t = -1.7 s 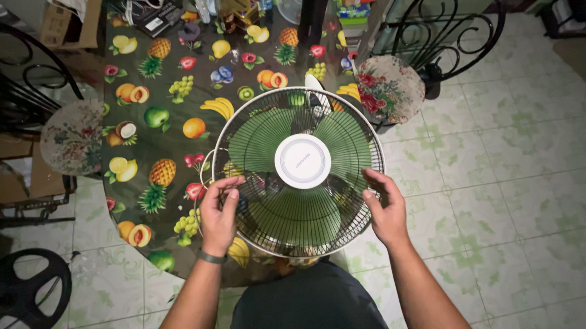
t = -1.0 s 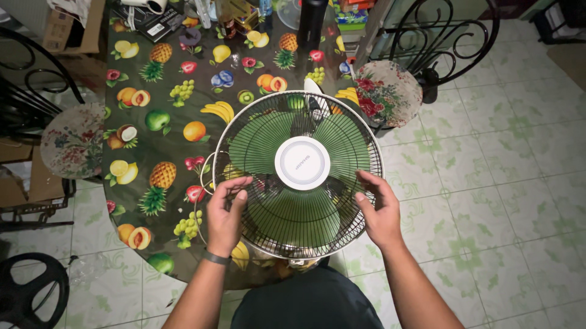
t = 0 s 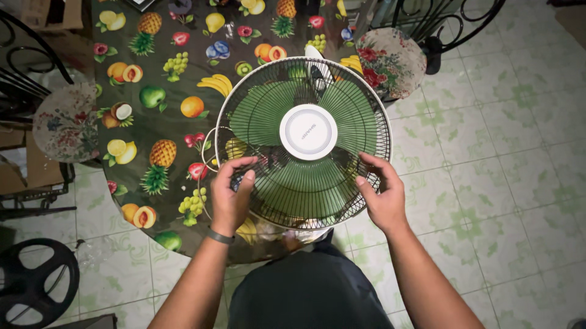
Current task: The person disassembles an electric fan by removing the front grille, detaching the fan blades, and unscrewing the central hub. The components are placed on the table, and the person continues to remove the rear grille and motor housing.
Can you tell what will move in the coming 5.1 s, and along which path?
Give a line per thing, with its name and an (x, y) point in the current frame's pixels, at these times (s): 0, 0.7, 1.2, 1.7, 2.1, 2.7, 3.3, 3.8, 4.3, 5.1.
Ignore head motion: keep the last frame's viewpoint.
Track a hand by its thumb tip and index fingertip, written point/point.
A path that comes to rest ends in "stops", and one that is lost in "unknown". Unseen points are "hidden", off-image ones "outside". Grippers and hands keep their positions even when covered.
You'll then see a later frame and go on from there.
front wire fan grille with white cap: (306, 140) (306, 140) (306, 140) (299, 142) (300, 141) (294, 139) (302, 136) (304, 138) (304, 139) (305, 130)
left hand: (252, 172)/(251, 160) (264, 190)/(259, 173) (275, 203)/(254, 174) (242, 193)/(226, 179) (246, 192)/(249, 189) (241, 192)/(247, 190) (244, 194)/(250, 193) (233, 173)/(217, 160) (233, 136)/(213, 124) (234, 119)/(227, 119)
right hand: (357, 178)/(363, 156) (308, 228)/(314, 213) (292, 229)/(304, 223) (299, 228)/(297, 232) (301, 222)/(289, 232) (318, 231)/(312, 244) (326, 226)/(327, 228) (370, 203)/(375, 203) (386, 153)/(393, 149) (380, 143)/(387, 131)

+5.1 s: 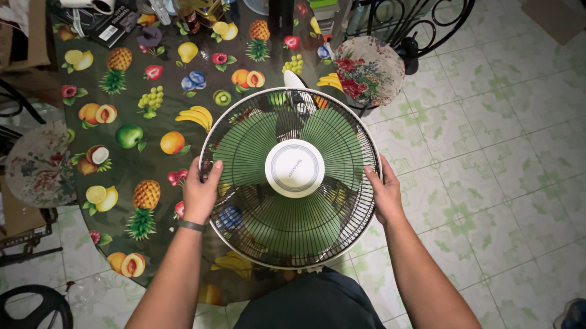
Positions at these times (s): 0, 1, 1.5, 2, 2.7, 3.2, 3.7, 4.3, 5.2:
front wire fan grille with white cap: (292, 175) (301, 173) (297, 185) (271, 181) (189, 188) (148, 191) (104, 213) (140, 193) (156, 179)
left hand: (220, 164)/(213, 162) (227, 164)/(218, 162) (200, 186)/(199, 179) (166, 190)/(181, 184) (76, 211)/(93, 223) (28, 244)/(62, 245) outside/(12, 292) (55, 242)/(73, 246) (115, 206)/(86, 220)
right hand: (368, 169)/(373, 154) (377, 164)/(382, 148) (374, 166)/(381, 146) (352, 163)/(361, 145) (264, 156)/(276, 137) (210, 147)/(225, 127) (156, 161)/(168, 141) (169, 163)/(190, 141) (164, 210)/(179, 177)

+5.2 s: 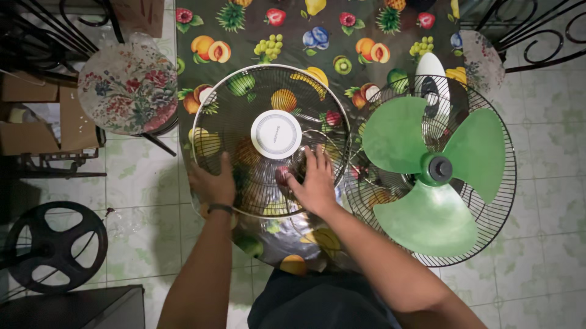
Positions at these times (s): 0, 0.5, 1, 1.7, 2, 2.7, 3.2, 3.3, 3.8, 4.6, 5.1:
dark round blade cap nut: (440, 168) (440, 168) (440, 168) (440, 168) (447, 182) (443, 177) (429, 177) (430, 177) (434, 177) (445, 183) (444, 181)
left hand: (225, 156)/(190, 162) (233, 160)/(202, 156) (306, 184)/(297, 162) (416, 192)/(411, 171) (419, 189)/(409, 190) (387, 171)/(390, 182) (388, 168)/(390, 180) (387, 168)/(389, 181) (383, 167)/(386, 182) (390, 171)/(393, 186) (385, 170)/(387, 182)
right hand: (289, 178)/(310, 146) (286, 177)/(313, 144) (340, 227)/(347, 188) (465, 197)/(483, 178) (466, 196)/(484, 178) (454, 181)/(469, 180) (443, 180)/(455, 178) (444, 179)/(456, 178) (447, 184)/(456, 179) (469, 199)/(465, 180) (465, 195)/(464, 177)

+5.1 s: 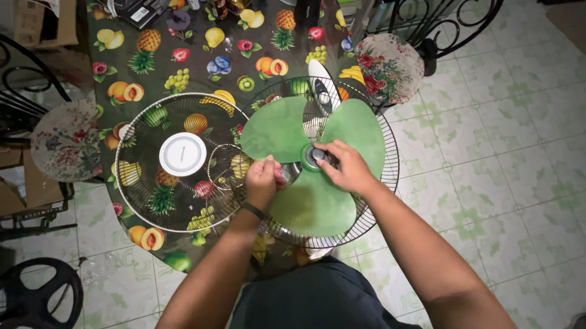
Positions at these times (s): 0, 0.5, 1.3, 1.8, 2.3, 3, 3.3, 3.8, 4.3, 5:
left hand: (269, 158)/(276, 168) (268, 157)/(275, 168) (266, 157)/(272, 167) (267, 156)/(273, 167) (267, 156)/(273, 167) (267, 156)/(273, 167) (267, 155)/(273, 166) (266, 155)/(272, 166) (273, 168)/(270, 181) (293, 190)/(278, 155)
right hand: (318, 162)/(317, 147) (309, 160)/(326, 153) (314, 162)/(313, 142) (314, 159)/(323, 145) (311, 159)/(326, 150) (313, 161)/(327, 150) (314, 158)/(332, 154) (313, 161)/(316, 143) (316, 162)/(315, 140) (314, 161)/(322, 148)

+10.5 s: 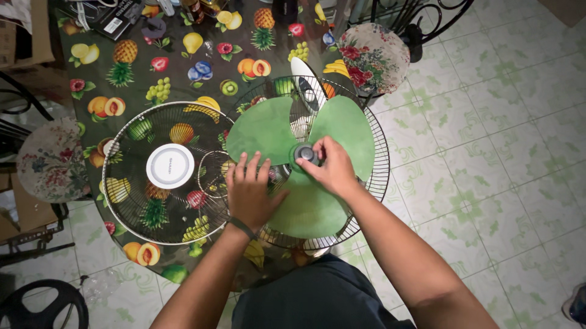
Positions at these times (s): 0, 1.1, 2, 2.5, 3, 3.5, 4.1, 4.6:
dark round blade cap nut: (307, 154) (301, 153) (245, 184) (213, 202) (203, 221) (185, 237) (188, 254) (189, 255)
left hand: (287, 192)/(267, 160) (287, 192)/(266, 159) (246, 193)/(238, 173) (211, 208)/(205, 192) (210, 231)/(199, 217) (197, 240)/(179, 232) (194, 260)/(184, 249) (200, 256)/(185, 245)
right hand: (301, 161)/(317, 151) (301, 162)/(301, 144) (250, 196)/(244, 173) (239, 205)/(228, 185) (246, 199)/(236, 182) (222, 228)/(212, 199) (205, 271)/(191, 232) (224, 257)/(216, 221)

